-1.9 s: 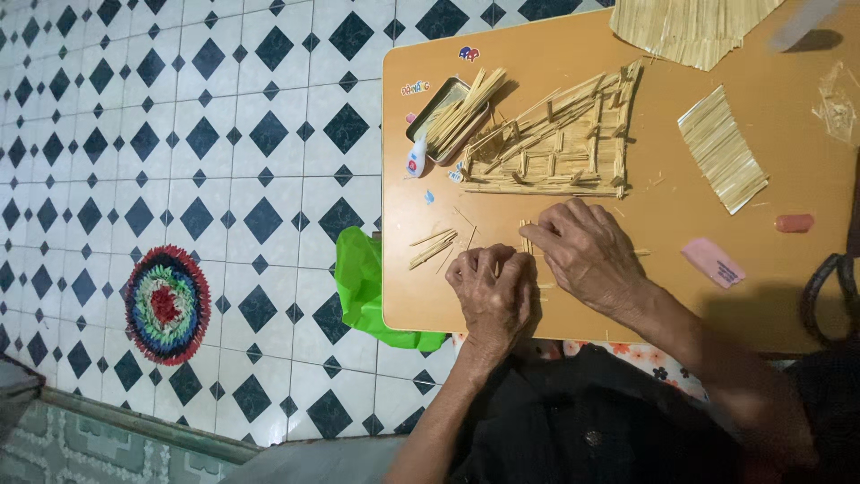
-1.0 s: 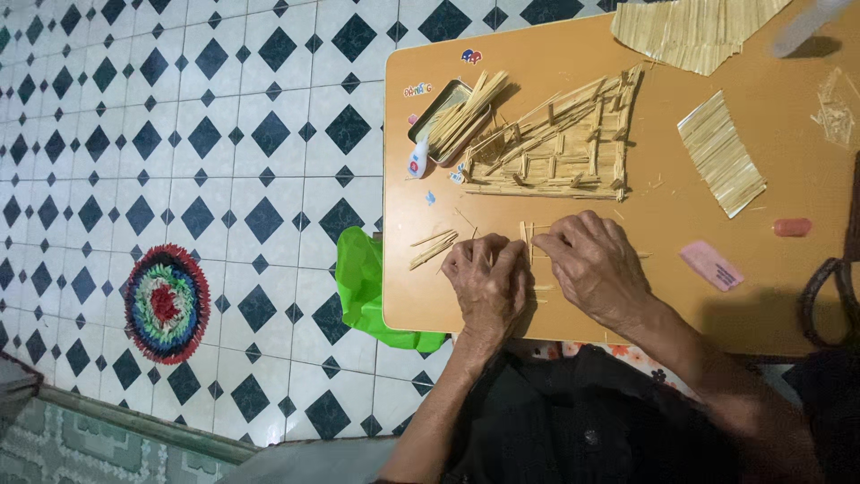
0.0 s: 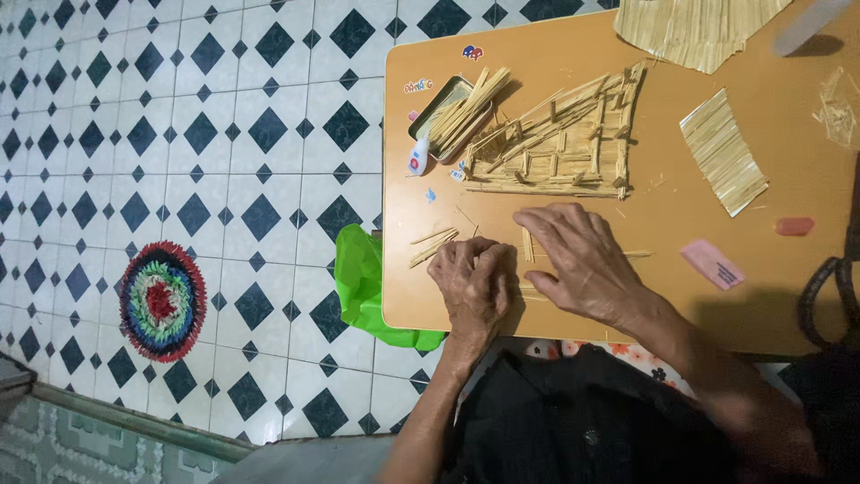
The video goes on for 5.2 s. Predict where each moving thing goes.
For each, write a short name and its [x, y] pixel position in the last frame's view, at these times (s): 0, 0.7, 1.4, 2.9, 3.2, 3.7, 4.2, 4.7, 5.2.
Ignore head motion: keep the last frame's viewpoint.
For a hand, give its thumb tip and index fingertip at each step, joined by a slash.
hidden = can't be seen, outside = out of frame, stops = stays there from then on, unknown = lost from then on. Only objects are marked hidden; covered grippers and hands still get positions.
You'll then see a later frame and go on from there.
left hand: [500, 262]/[507, 251] [505, 260]/[514, 244] [514, 258]/[532, 243] [515, 263]/[527, 244] [508, 252]/[520, 242] [505, 245]/[511, 242] [543, 264]/[539, 257] [560, 293]/[542, 247] [566, 298]/[546, 248]
right hand: [533, 276]/[515, 214] [531, 270]/[519, 212] [539, 268]/[520, 212] [533, 269]/[514, 210] [541, 265]/[527, 206] [554, 240]/[534, 208] [554, 232]/[534, 202] [550, 227]/[531, 203] [548, 224]/[535, 196]

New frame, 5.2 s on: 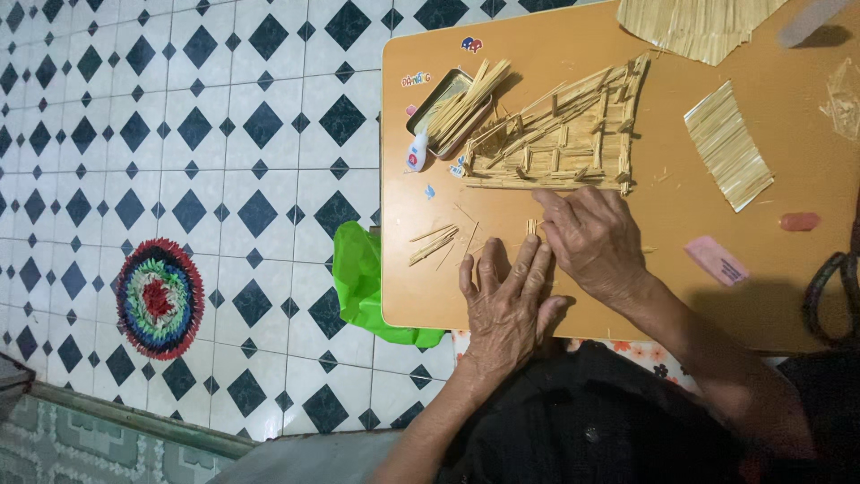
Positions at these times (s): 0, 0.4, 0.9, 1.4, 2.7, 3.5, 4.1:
left hand: [568, 296]/[548, 246] [567, 297]/[543, 245] [563, 293]/[542, 248] [561, 289]/[541, 247] [555, 290]/[539, 251] [528, 276]/[524, 251] [530, 264]/[525, 243]
right hand: [549, 221]/[536, 193] [550, 222]/[537, 197] [547, 223]/[540, 210] [546, 230]/[537, 212] [548, 228]/[530, 222] stops

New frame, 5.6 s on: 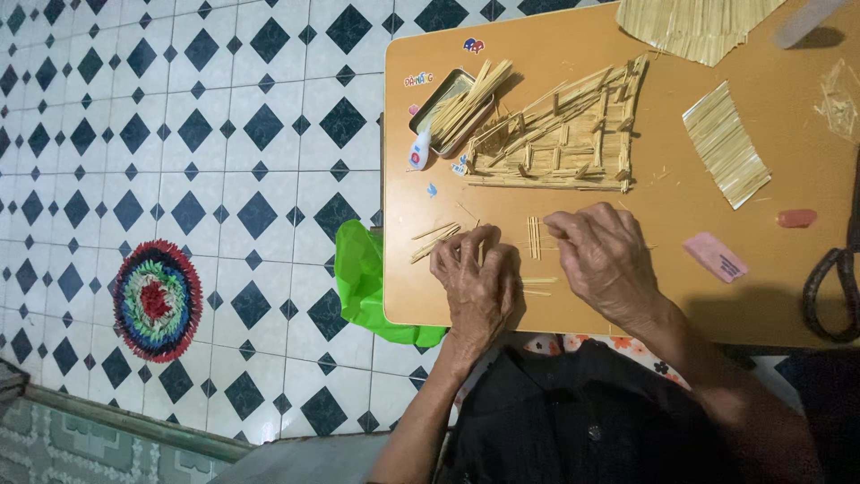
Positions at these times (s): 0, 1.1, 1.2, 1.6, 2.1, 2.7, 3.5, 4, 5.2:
left hand: [508, 266]/[509, 252] [517, 258]/[524, 248] [520, 255]/[525, 248] [508, 256]/[513, 242] [514, 255]/[518, 245] [514, 258]/[518, 240] [517, 261]/[522, 239] stops
right hand: [567, 241]/[550, 225] [572, 244]/[557, 233] [572, 246]/[557, 233] [584, 237]/[573, 231] [588, 239]/[581, 237] [582, 240]/[577, 236] [569, 237]/[568, 235] [565, 231]/[568, 233] [561, 222]/[540, 219]

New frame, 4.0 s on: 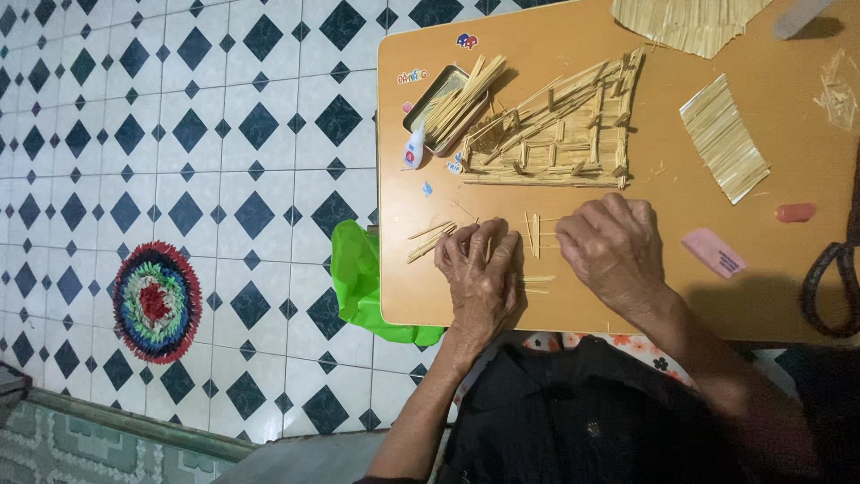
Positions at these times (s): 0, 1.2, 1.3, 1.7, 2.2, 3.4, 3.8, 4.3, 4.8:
left hand: [509, 261]/[517, 238] [514, 261]/[521, 241] [515, 262]/[522, 242] [511, 256]/[515, 257] [511, 259]/[513, 256] [513, 249]/[511, 243] [516, 230]/[504, 235] [505, 227]/[500, 224] [525, 245]/[519, 257]
right hand: [561, 229]/[564, 232] [558, 220]/[536, 218] [560, 228]/[545, 223] [562, 236]/[550, 233] [557, 238]/[543, 236] [561, 250]/[552, 245] [562, 241]/[555, 235] [568, 238]/[562, 230] [533, 266]/[533, 268]

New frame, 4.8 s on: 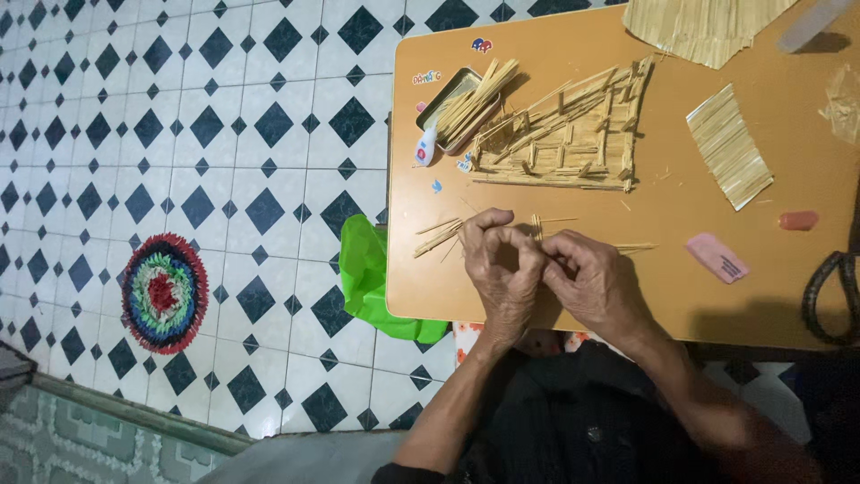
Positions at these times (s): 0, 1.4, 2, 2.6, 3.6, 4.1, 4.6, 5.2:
left hand: [530, 240]/[523, 252] [522, 249]/[530, 240] [521, 247]/[527, 243] [521, 250]/[532, 241] [519, 243]/[530, 244] [516, 238]/[525, 238] stops
right hand: [537, 262]/[537, 264] [554, 248]/[562, 262] [563, 242]/[566, 247] [548, 264]/[547, 215] [539, 261]/[535, 214] [561, 256]/[558, 237] [558, 255]/[551, 242] [560, 218]/[563, 219]

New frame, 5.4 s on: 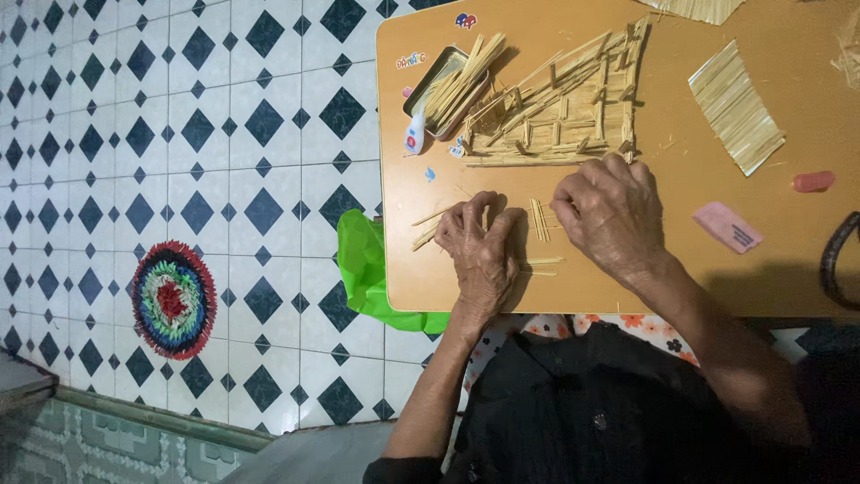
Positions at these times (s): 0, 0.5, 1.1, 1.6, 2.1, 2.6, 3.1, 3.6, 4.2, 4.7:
left hand: [520, 220]/[520, 218] [521, 220]/[525, 216] [517, 223]/[519, 221] [522, 234]/[531, 226] [525, 240]/[538, 221] [522, 235]/[534, 219] [525, 246]/[544, 222] [526, 253]/[545, 221] [533, 232]/[544, 226] [519, 233]/[534, 225]
right hand: [560, 197]/[568, 201] [563, 197]/[570, 205] [561, 201]/[568, 209] [559, 229]/[555, 227] [553, 233]/[549, 228] [557, 239]/[555, 221] [545, 252]/[521, 187] [547, 243]/[522, 182] [562, 238]/[539, 186] [564, 241]/[547, 200]

